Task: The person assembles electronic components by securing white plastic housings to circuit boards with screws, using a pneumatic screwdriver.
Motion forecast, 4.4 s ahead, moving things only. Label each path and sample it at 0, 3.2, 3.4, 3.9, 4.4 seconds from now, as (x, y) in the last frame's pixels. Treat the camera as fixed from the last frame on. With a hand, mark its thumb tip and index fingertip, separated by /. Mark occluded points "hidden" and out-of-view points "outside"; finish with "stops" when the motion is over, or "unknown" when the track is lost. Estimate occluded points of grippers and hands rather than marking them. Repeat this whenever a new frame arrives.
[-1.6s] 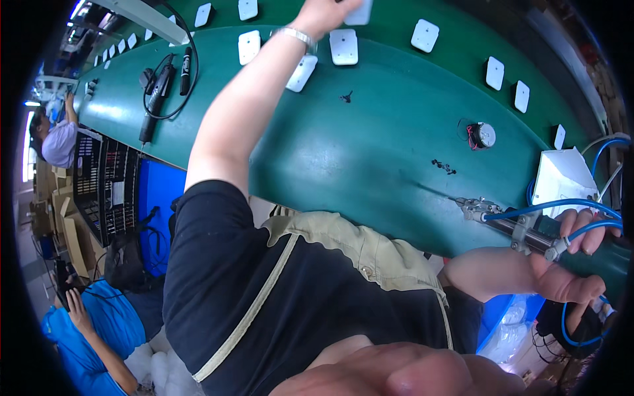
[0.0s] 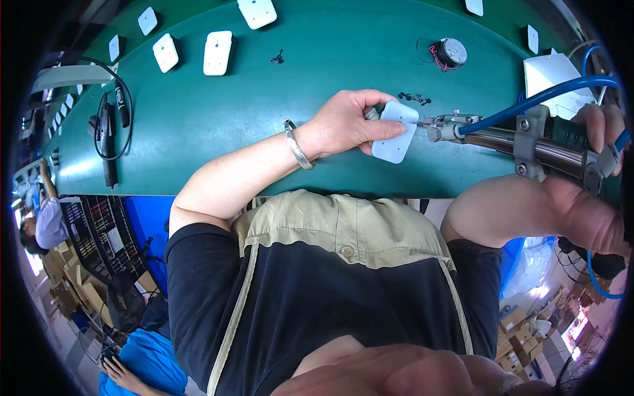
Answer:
pneumatic screwdriver with blue hoses: (535, 145) (529, 167) (532, 198) (550, 168) (553, 137)
white plastic housing: (395, 132) (396, 130) (373, 97) outside outside
left hand: (407, 130)/(409, 115) (393, 121)/(395, 110) (377, 89)/(387, 78) outside outside

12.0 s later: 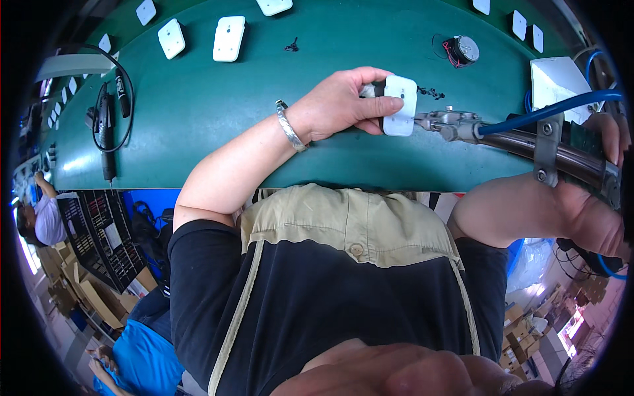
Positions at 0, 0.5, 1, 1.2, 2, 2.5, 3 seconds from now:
pneumatic screwdriver with blue hoses: hidden hidden (540, 179) (548, 174) (564, 152) (564, 148) hidden
white plastic housing: (399, 105) (409, 112) (385, 74) (384, 75) outside stops
white plastic housing: hidden hidden hidden outside outside outside (411, 116)
left hand: (407, 102)/(407, 86) (413, 108)/(416, 94) (388, 71)/(391, 53) (390, 64)/(392, 44) outside outside (420, 116)/(421, 101)

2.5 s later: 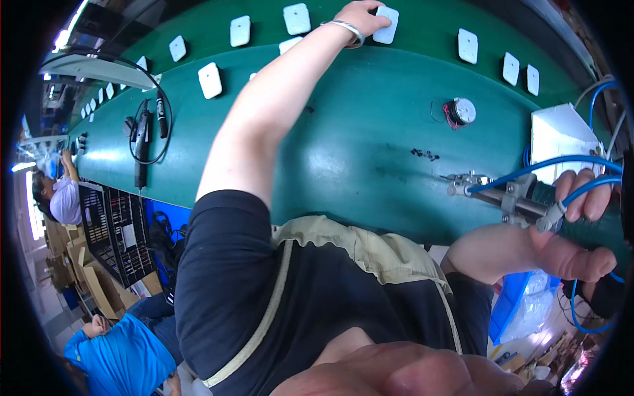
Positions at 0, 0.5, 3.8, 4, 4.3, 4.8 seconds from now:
pneumatic screwdriver with blue hoses: (525, 203) hidden hidden (496, 243) (517, 226) (534, 220)
white plastic housing: (385, 25) (395, 177) (391, 151) (380, 139) (372, 52) (325, 15)
left hand: (396, 25)/(392, 13) (408, 175)/(413, 160) (393, 150)/(401, 134) (386, 131)/(393, 116) (377, 48)/(372, 35) (425, 26)/(399, 5)

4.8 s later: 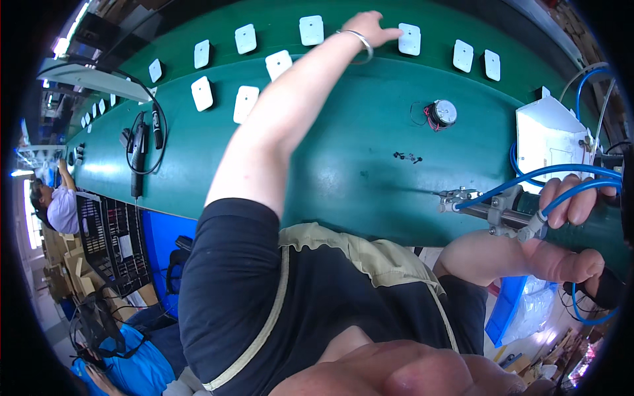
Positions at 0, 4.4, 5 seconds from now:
pneumatic screwdriver with blue hoses: (515, 213) hidden (465, 238)
white plastic housing: (409, 39) (381, 178) (372, 150)
left hand: (407, 35)/(382, 16) (388, 174)/(392, 164) (371, 147)/(379, 133)

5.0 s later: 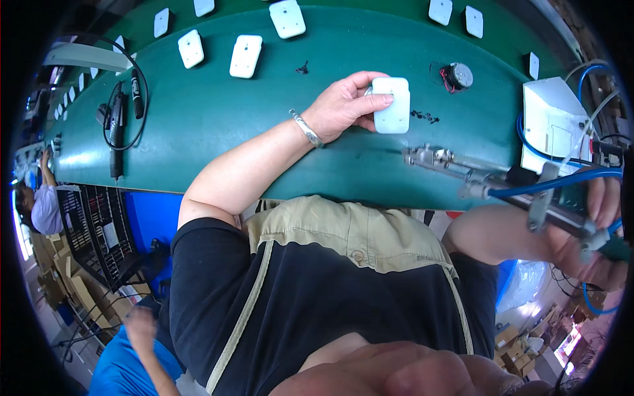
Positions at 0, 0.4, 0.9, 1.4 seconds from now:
pneumatic screwdriver with blue hoses: (530, 196) (544, 176) (563, 176) (562, 161)
white plastic housing: (391, 105) (390, 26) (362, 3) outside
left hand: (393, 101)/(397, 88) (403, 19)/(393, 8) outside (435, 11)/outside

